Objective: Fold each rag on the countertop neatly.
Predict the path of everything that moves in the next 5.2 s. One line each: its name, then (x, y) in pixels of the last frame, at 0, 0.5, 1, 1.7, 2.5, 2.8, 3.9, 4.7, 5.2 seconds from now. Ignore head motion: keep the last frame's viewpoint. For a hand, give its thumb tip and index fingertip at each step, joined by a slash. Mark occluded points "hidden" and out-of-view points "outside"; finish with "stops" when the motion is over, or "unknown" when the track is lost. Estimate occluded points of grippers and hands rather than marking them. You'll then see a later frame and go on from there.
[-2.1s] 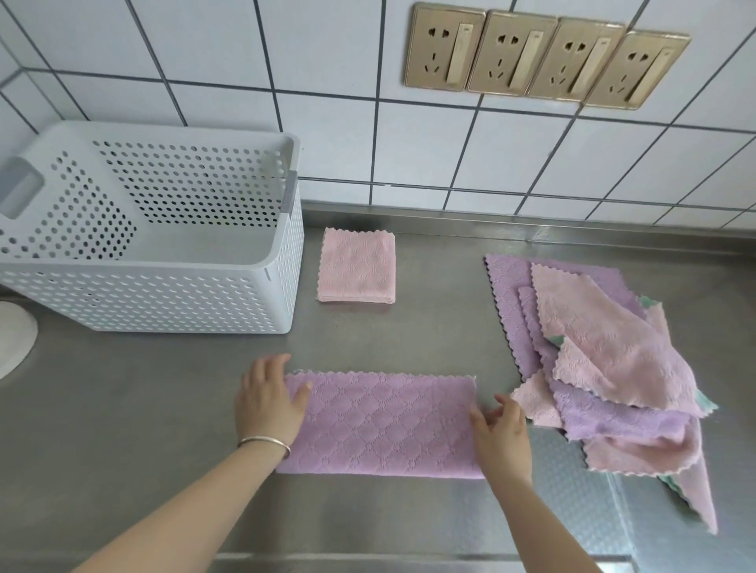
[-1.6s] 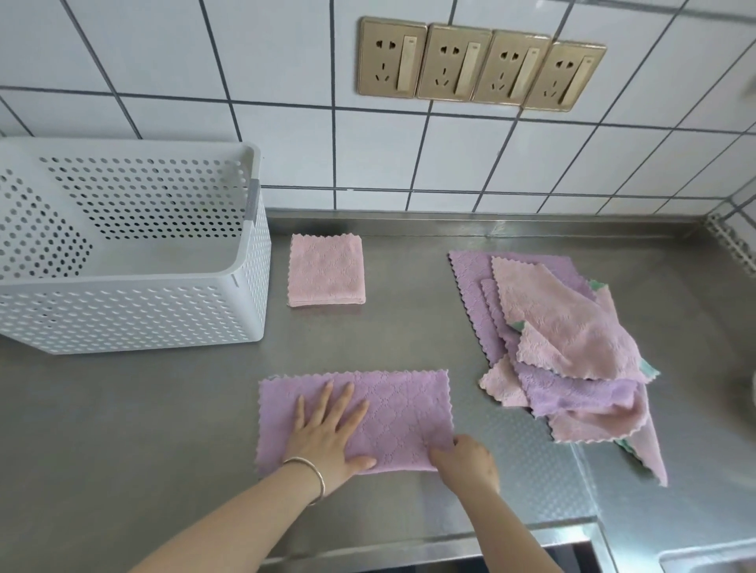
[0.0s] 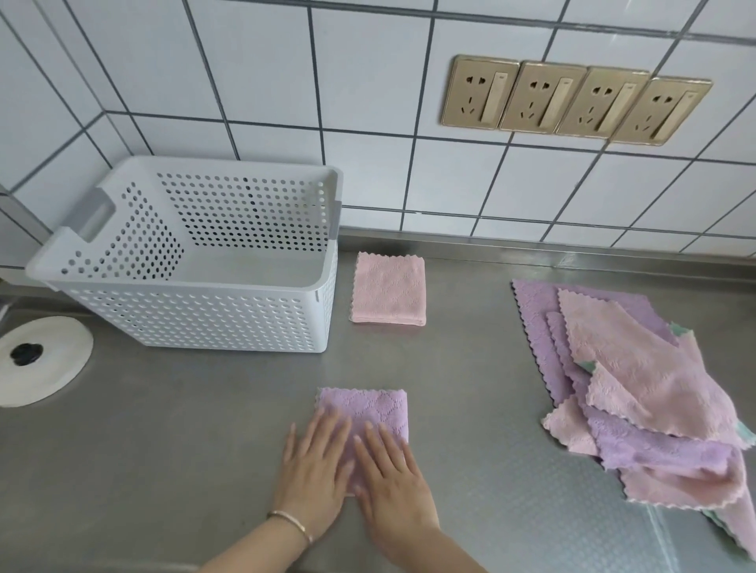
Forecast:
purple rag: (361, 435) (440, 407) (475, 303) (476, 296) stops
pink and green rag: (646, 370) (646, 370) (646, 370) (647, 366) (690, 363) (633, 356) (422, 433) (426, 458) (423, 449)
left hand: (346, 447)/(342, 428) (434, 447)/(422, 409) (476, 329)/(474, 294) (494, 362)/(497, 333) (556, 340)/(550, 340) (554, 359)/(538, 309) (333, 522)/(356, 512) (403, 513)/(385, 445) (403, 526)/(395, 495)
right hand: (354, 485)/(358, 432) (449, 437)/(452, 399) (488, 321)/(483, 299) (598, 392)/(610, 391) outside/(723, 336) (656, 298)/(643, 303) (497, 490)/(482, 482) (454, 402)/(458, 362) (456, 487)/(452, 472)

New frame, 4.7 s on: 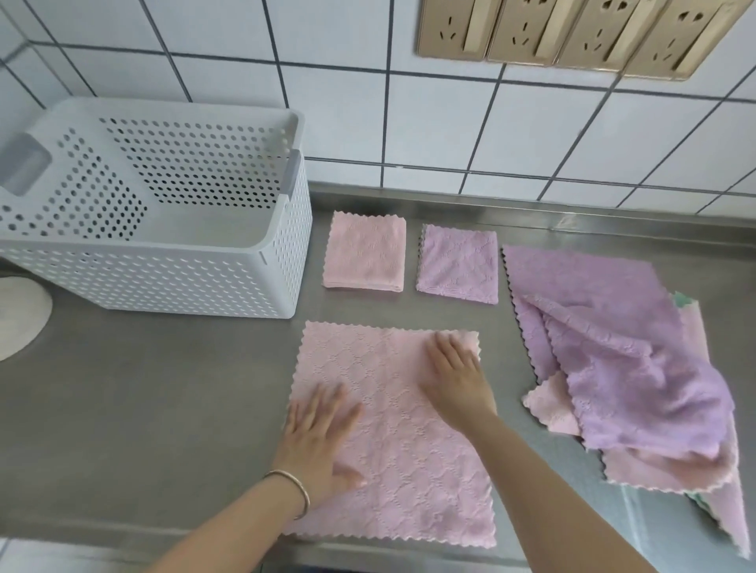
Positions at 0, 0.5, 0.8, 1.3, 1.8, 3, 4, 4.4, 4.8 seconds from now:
pink and green rag: (390, 431) (382, 426) (382, 428) (386, 430) (384, 422) (382, 409) (341, 396) (335, 402) (336, 401)
left hand: (362, 486)/(351, 417) (357, 501)/(353, 469) (330, 549)/(356, 507) (288, 479)/(298, 484) (304, 399)/(302, 399) (402, 436)/(401, 382) (323, 375)/(326, 375) (300, 387)/(294, 359) (301, 385)/(284, 380)
right hand: (425, 374)/(431, 333) (416, 462)/(413, 447) (425, 551)/(435, 532) (493, 518)/(481, 515) (478, 412)/(477, 421) (461, 447)/(492, 444) (350, 488)/(353, 409) (345, 497)/(341, 416) (352, 424)/(365, 403)

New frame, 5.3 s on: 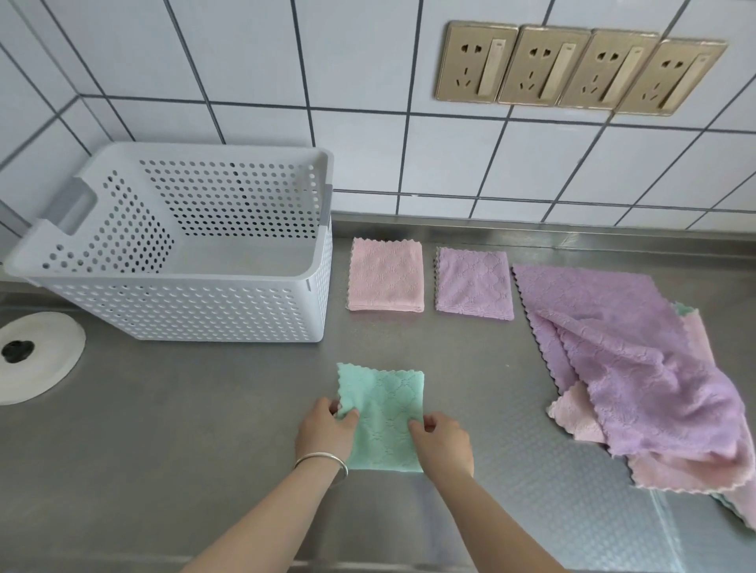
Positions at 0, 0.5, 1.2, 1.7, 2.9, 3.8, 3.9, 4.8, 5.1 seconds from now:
pink and green rag: (382, 418) (399, 273) (388, 267) stops
purple rag with gray back: (656, 390) (656, 390) (656, 390) (656, 390) (639, 374) (460, 310) (443, 354) (440, 442) (439, 425)
left hand: (353, 408)/(340, 410) (376, 265)/(355, 234) (398, 274)/(384, 258) (434, 292)/(432, 267) (587, 297)/(578, 296) (347, 328)/(347, 332) (352, 404)/(348, 395) (350, 433)/(340, 441) (355, 385)/(351, 390)
right hand: (415, 420)/(415, 431) (435, 279)/(432, 286) (403, 275)/(405, 253) (508, 318)/(501, 306) (620, 331)/(643, 317) (579, 340)/(586, 341) (564, 418)/(559, 413) (537, 457)/(559, 470) (517, 408)/(526, 419)

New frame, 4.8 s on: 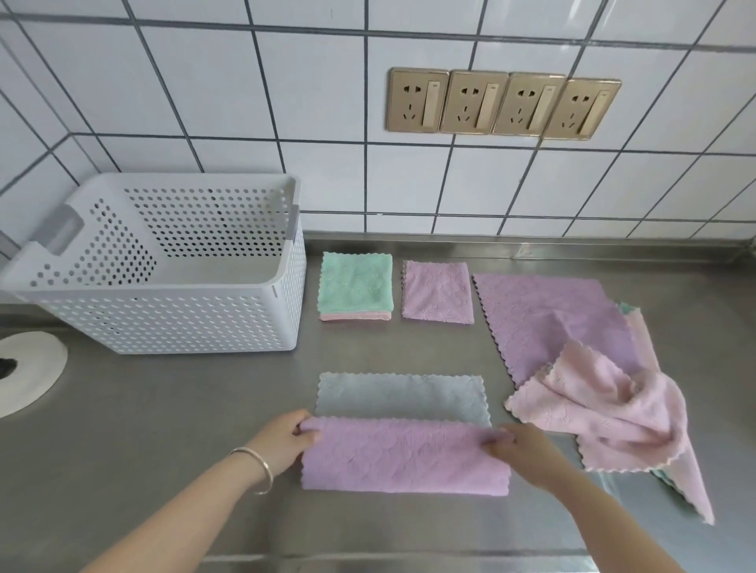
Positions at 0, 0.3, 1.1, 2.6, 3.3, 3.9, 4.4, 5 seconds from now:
purple rag with gray back: (404, 439) (405, 426) (411, 421) (361, 413) (359, 417) (355, 418) (378, 399) (439, 282)
left hand: (317, 433)/(306, 439) (324, 390)/(320, 395) (376, 403)/(369, 372) (321, 389)/(324, 373) (351, 421)/(347, 396) (331, 406)/(313, 394) (353, 395)/(339, 397) (422, 280)/(425, 264)
right hand: (490, 446)/(507, 455) (474, 404)/(482, 413) (477, 420)/(501, 406) (380, 467)/(373, 414) (370, 426)/(372, 392) (376, 434)/(378, 408) (414, 402)/(415, 408) (472, 279)/(472, 285)

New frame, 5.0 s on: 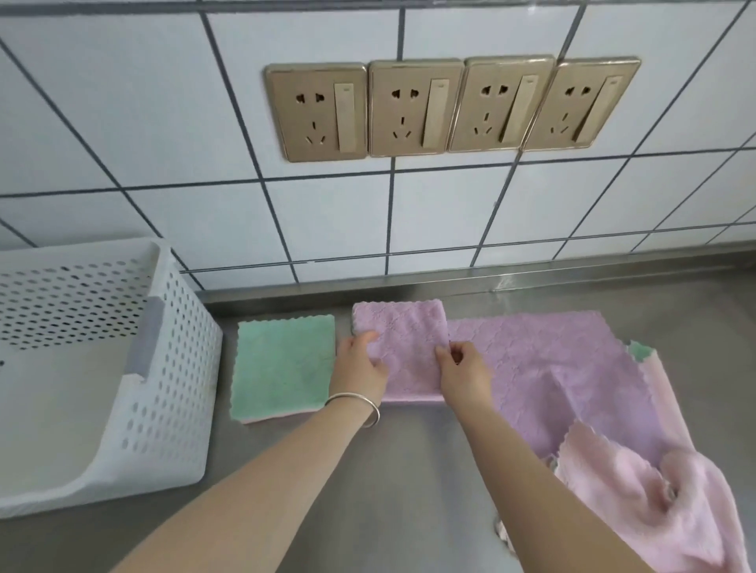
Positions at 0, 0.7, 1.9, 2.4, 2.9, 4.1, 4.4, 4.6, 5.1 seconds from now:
pink and green rag: (650, 502) (650, 502) (616, 535) (442, 512) (278, 455) outside outside outside (343, 554)
left hand: (375, 358)/(378, 330) (391, 375)/(364, 339) (614, 466)/(595, 461) (329, 468)/(331, 422) outside/(39, 391) outside outside outside (228, 516)/(230, 516)
right hand: (442, 345)/(444, 348) (435, 368)/(444, 355) (653, 498)/(656, 510) (538, 476)/(539, 458) (526, 381)/(524, 383) outside outside outside (436, 508)/(437, 510)

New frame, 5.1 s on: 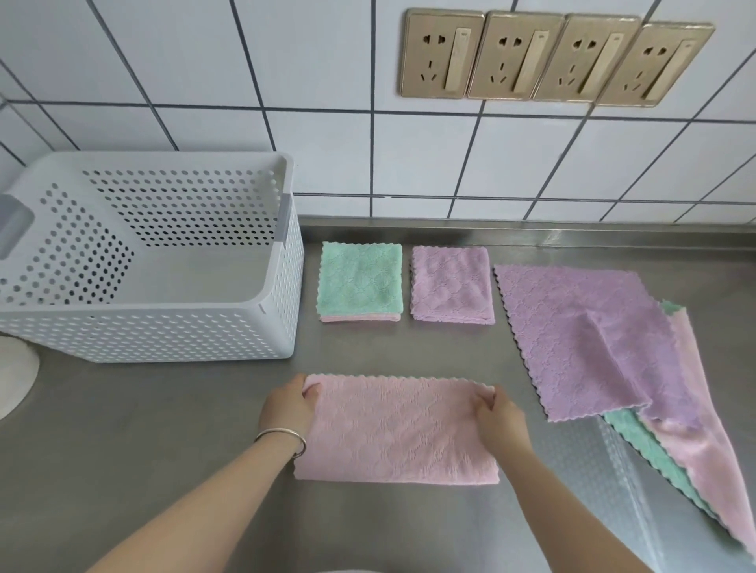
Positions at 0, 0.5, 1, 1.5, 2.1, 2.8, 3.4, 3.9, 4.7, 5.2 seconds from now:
pink and green rag: (398, 429) (398, 430) (392, 434) (391, 438) (364, 423) (348, 429) (352, 430) (369, 366) (364, 271) (358, 276)
left hand: (313, 383)/(311, 387) (341, 421)/(327, 377) (413, 468)/(400, 405) (413, 484)/(413, 402) (350, 405)/(349, 414) (307, 415)/(312, 397) (320, 426)/(308, 432) (342, 360)/(332, 362) (346, 273)/(340, 246) (363, 283)/(354, 255)
right hand: (481, 398)/(480, 402) (483, 429)/(513, 411) (480, 469)/(501, 468) (472, 479)/(485, 457) (356, 491)/(359, 432) (341, 533)/(357, 449) (384, 446)/(391, 434) (405, 382)/(404, 371) (401, 282)/(395, 255) (374, 283)/(377, 257)

